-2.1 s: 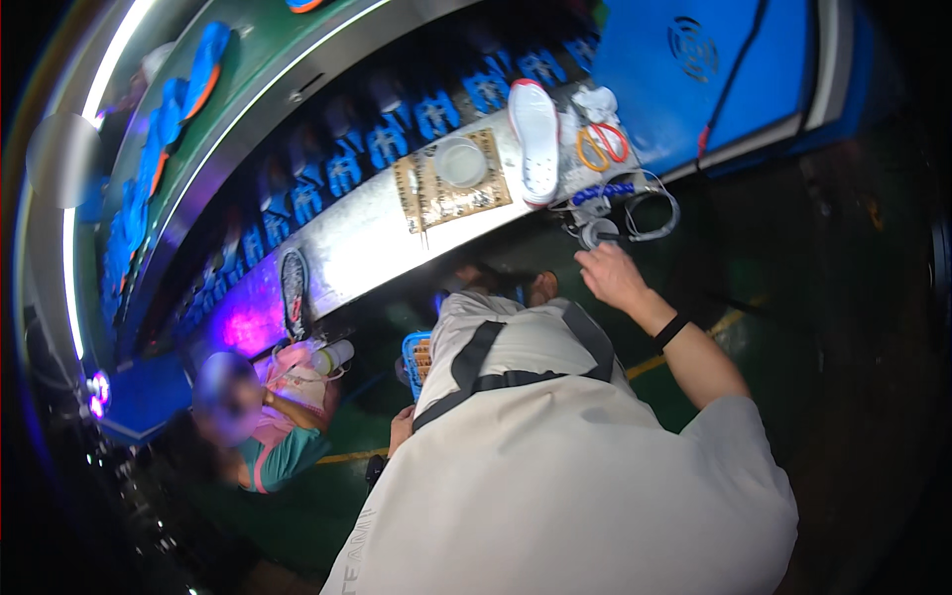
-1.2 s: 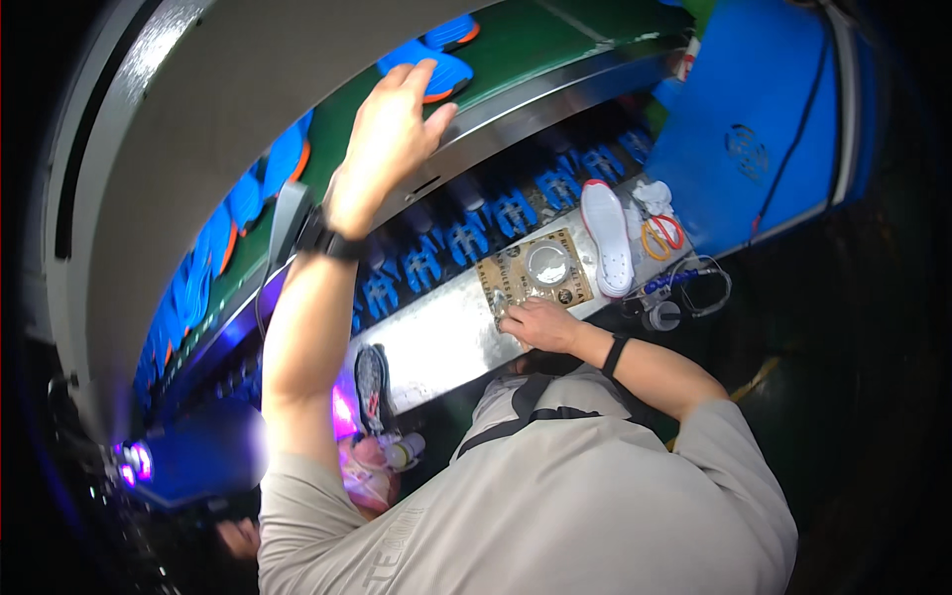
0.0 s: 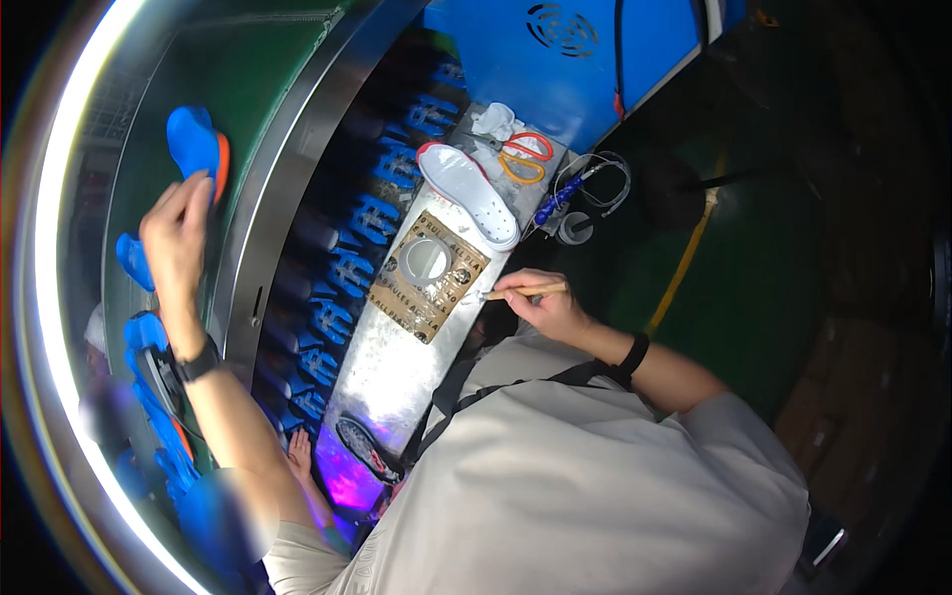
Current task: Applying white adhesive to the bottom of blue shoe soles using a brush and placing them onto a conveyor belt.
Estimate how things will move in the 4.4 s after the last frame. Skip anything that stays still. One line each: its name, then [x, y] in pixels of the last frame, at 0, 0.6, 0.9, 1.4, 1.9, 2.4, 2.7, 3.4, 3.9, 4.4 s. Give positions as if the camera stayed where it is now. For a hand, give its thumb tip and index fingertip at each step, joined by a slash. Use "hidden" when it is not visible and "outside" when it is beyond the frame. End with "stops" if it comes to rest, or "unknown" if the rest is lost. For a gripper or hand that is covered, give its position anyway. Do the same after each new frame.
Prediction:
wooden-handled glue brush: [518, 292] [509, 228] [475, 237] [425, 245] [430, 252] [386, 328] [368, 355] [408, 386] [431, 405] [505, 241]
blue and orange shoe sole: [196, 149] [205, 218] [350, 361] [401, 397] [358, 421] [355, 420] [353, 424] [337, 431] [325, 437] [348, 423]
left hand: [190, 190]/[185, 170] [221, 254]/[218, 245] [371, 400]/[363, 379] [408, 420]/[414, 389] [394, 442]/[369, 392] [403, 444]/[365, 388] [411, 445]/[362, 388] [403, 450]/[344, 393] [397, 455]/[328, 401] [337, 429]/[371, 370]
right hand: [508, 295]/[499, 287] [511, 215]/[506, 229] [475, 222]/[475, 232] [425, 243]/[434, 238] [426, 249]/[422, 242] [391, 310]/[379, 311] [379, 334]/[364, 333] [423, 355]/[409, 359] [450, 371]/[438, 373] [524, 212]/[505, 209]

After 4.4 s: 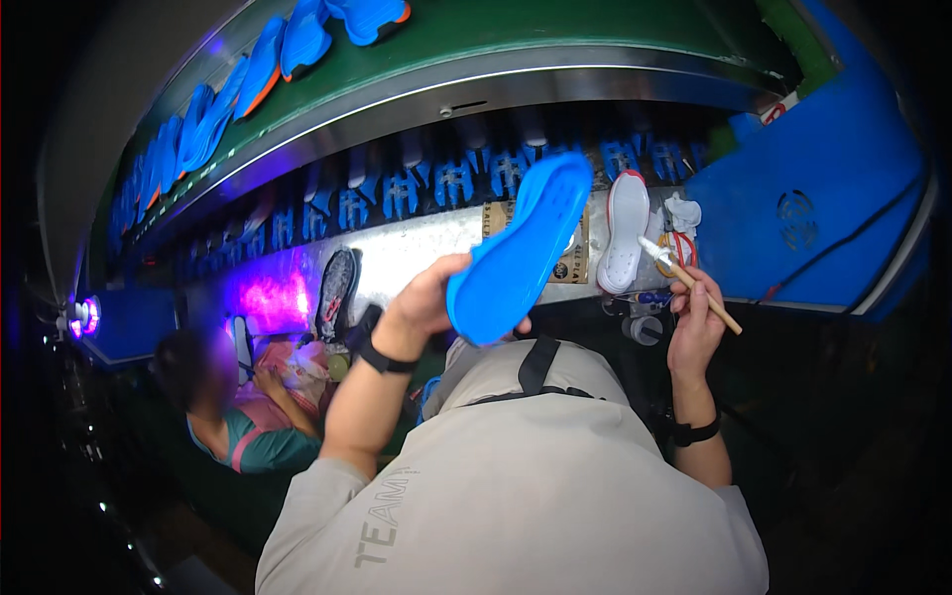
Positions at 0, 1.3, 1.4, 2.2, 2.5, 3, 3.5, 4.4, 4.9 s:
wooden-handled glue brush: [689, 283] [634, 255] [632, 252] [586, 232] [599, 234] [561, 242] [569, 240] [576, 318] [697, 297]
blue and orange shoe sole: hidden [404, 293] [409, 305] [442, 300] [451, 294] [465, 299] [466, 308] [458, 285] [522, 207]
left hand: [470, 243]/[533, 244] [342, 204]/[360, 196] [353, 219]/[374, 211] [426, 323]/[431, 272] [438, 316]/[441, 265] [447, 324]/[455, 265] [448, 330]/[462, 269] [447, 316]/[447, 252] [495, 185]/[539, 175]
right hand: [697, 284]/[686, 269] [621, 252]/[621, 251] [618, 249]/[618, 248] [575, 235]/[577, 230] [584, 236]/[582, 231] [548, 247]/[538, 233] [557, 245]/[548, 231] [564, 327]/[552, 319] [703, 298]/[695, 280]

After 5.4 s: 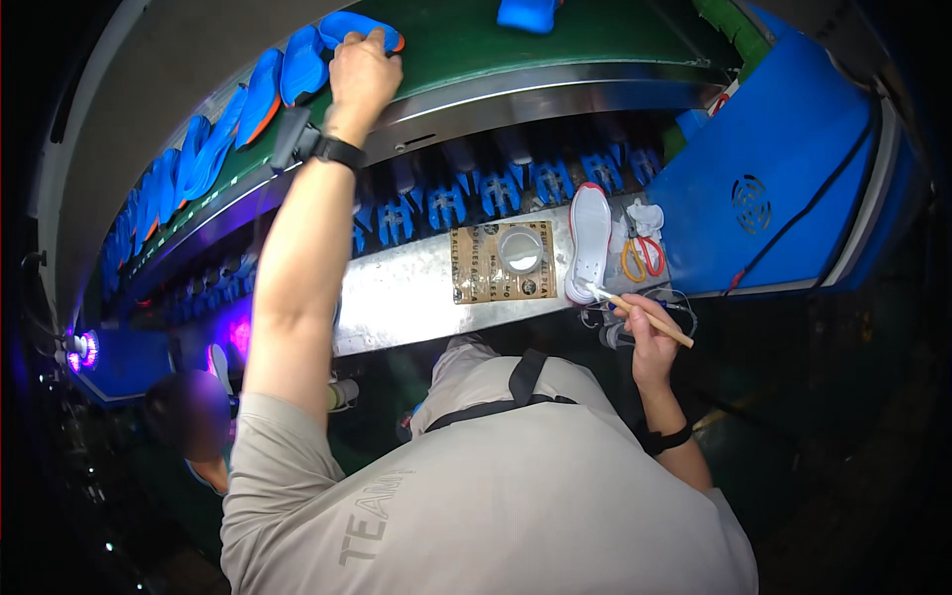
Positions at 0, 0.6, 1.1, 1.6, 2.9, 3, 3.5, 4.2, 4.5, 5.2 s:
wooden-handled glue brush: [640, 312] [558, 249] [545, 246] [542, 251] [511, 335] [511, 342] [587, 281] [620, 306] [584, 285] [535, 255]
blue and orange shoe sole: [361, 31] [375, 101] [412, 292] [418, 303] [395, 285] [393, 284] [414, 278] [540, 25] stops
blue and orange shoe sole: [303, 65] [303, 65] hidden hidden hidden hidden hidden [310, 59] [302, 87] [389, 355]
left hand: [393, 56]/[379, 31] [380, 104]/[344, 92] [403, 316]/[415, 301] [417, 328]/[434, 302] [401, 342]/[402, 284] [400, 342]/[401, 281] [381, 312]/[432, 288] [317, 69]/[296, 83] [301, 99]/[308, 105] [360, 342]/[404, 315]
right hand: [633, 310]/[627, 296] [556, 251]/[557, 248] [541, 248]/[542, 243] [530, 255]/[527, 250] [504, 340]/[492, 331] [505, 347]/[490, 338] [593, 281]/[581, 270] [617, 305]/[611, 292] [574, 284]/[572, 275] [530, 258]/[532, 255]

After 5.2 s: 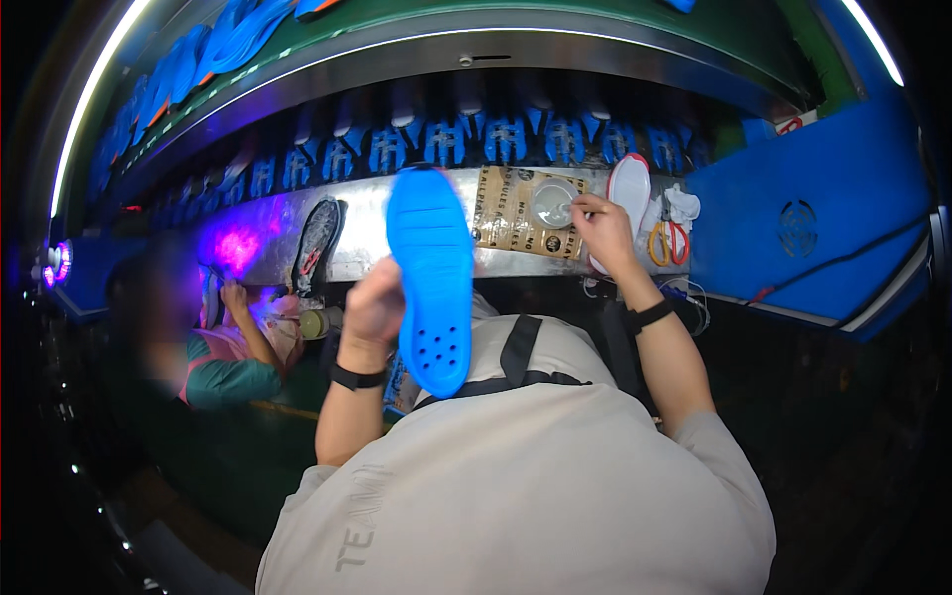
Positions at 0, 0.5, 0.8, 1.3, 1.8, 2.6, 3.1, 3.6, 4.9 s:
wooden-handled glue brush: [580, 208] [576, 217] [571, 235] [570, 283] [590, 263] [596, 220] [566, 283] [560, 314] [649, 292]
blue and orange shoe sole: [431, 280] [456, 259] [460, 254] [461, 244] [460, 251] [459, 266] [444, 245] [415, 233] outside
left hand: [395, 260]/[446, 238] [435, 269]/[458, 236] [441, 265]/[462, 231] [442, 256]/[461, 217] [439, 270]/[460, 226] [430, 276]/[460, 241] [421, 260]/[445, 220] [385, 233]/[429, 208] [643, 231]/[648, 217]
right hand: [575, 210]/[575, 207] [568, 217]/[562, 203] [561, 237]/[555, 221] [559, 286]/[550, 271] [580, 274]/[570, 261] [585, 219]/[578, 202] [553, 287]/[543, 271] [567, 323]/[548, 311] [635, 300]/[640, 280]

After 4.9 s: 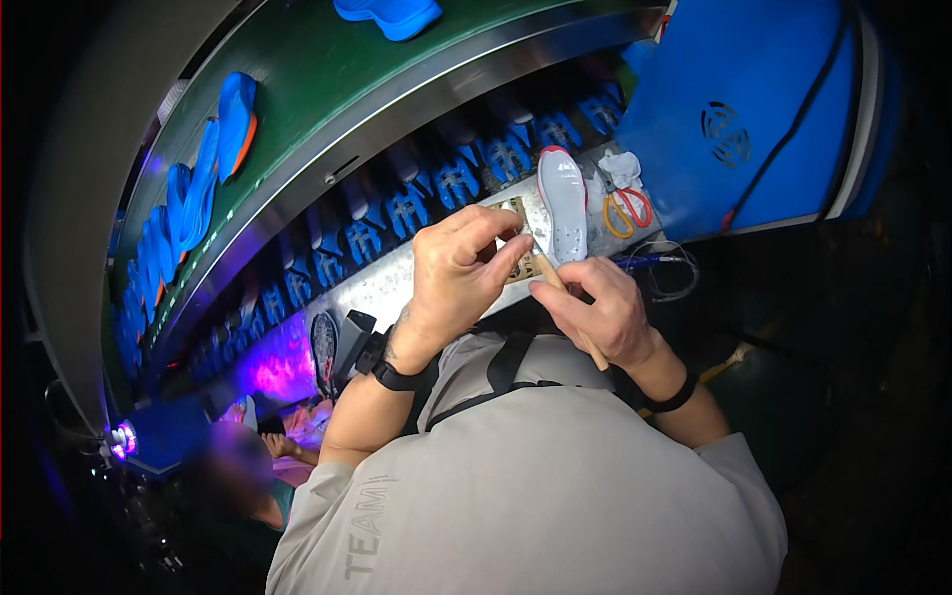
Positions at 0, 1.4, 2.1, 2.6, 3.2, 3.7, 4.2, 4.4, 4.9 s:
wooden-handled glue brush: [559, 290] [512, 273] [502, 256] [497, 267] [548, 260] [552, 256] [550, 239] [540, 230] [513, 226]
blue and orange shoe sole: [235, 125] [235, 125] [235, 125] [235, 125] [235, 125] [250, 135] [260, 202] [260, 216] [281, 281]
left hand: [527, 240]/[521, 228] [461, 251]/[476, 264] [483, 267]/[482, 265] [407, 247]/[410, 242] [237, 165]/[220, 154] [246, 166]/[219, 166] [231, 246]/[256, 217] [236, 269]/[269, 216] [302, 355]/[307, 277]
right hand: [556, 300]/[543, 285] [546, 283]/[504, 260] [551, 252]/[508, 241] [542, 261]/[499, 252] [571, 252]/[546, 252] [564, 252]/[541, 245] [536, 239]/[533, 236] [520, 237]/[522, 232] [504, 228]/[507, 226]

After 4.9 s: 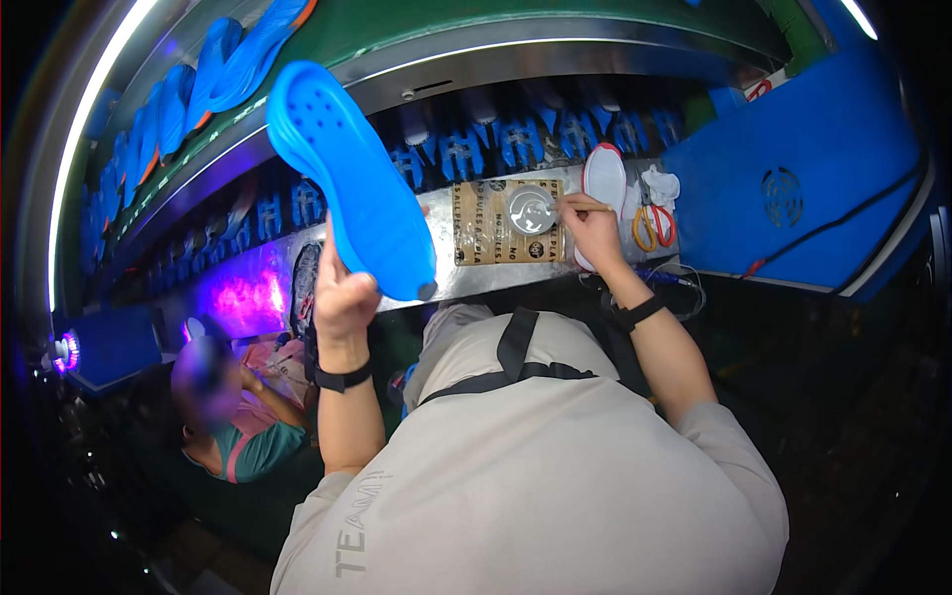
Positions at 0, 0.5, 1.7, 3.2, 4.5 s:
wooden-handled glue brush: [570, 207] [554, 212] [546, 291] [605, 257] [630, 266]
blue and orange shoe sole: [354, 181] [396, 219] [384, 206] [360, 196] outside
blue and orange shoe sole: [260, 52] [260, 52] [260, 52] [260, 52] [271, 29]
left hand: [372, 276]/[381, 186] [412, 302]/[400, 210] [390, 304]/[403, 212] [285, 252]/[380, 199] [264, 70]/[263, 40]
right hand: [562, 206]/[562, 205] [544, 211]/[532, 200] [533, 290]/[517, 279] [624, 260]/[598, 241] [643, 267]/[625, 252]

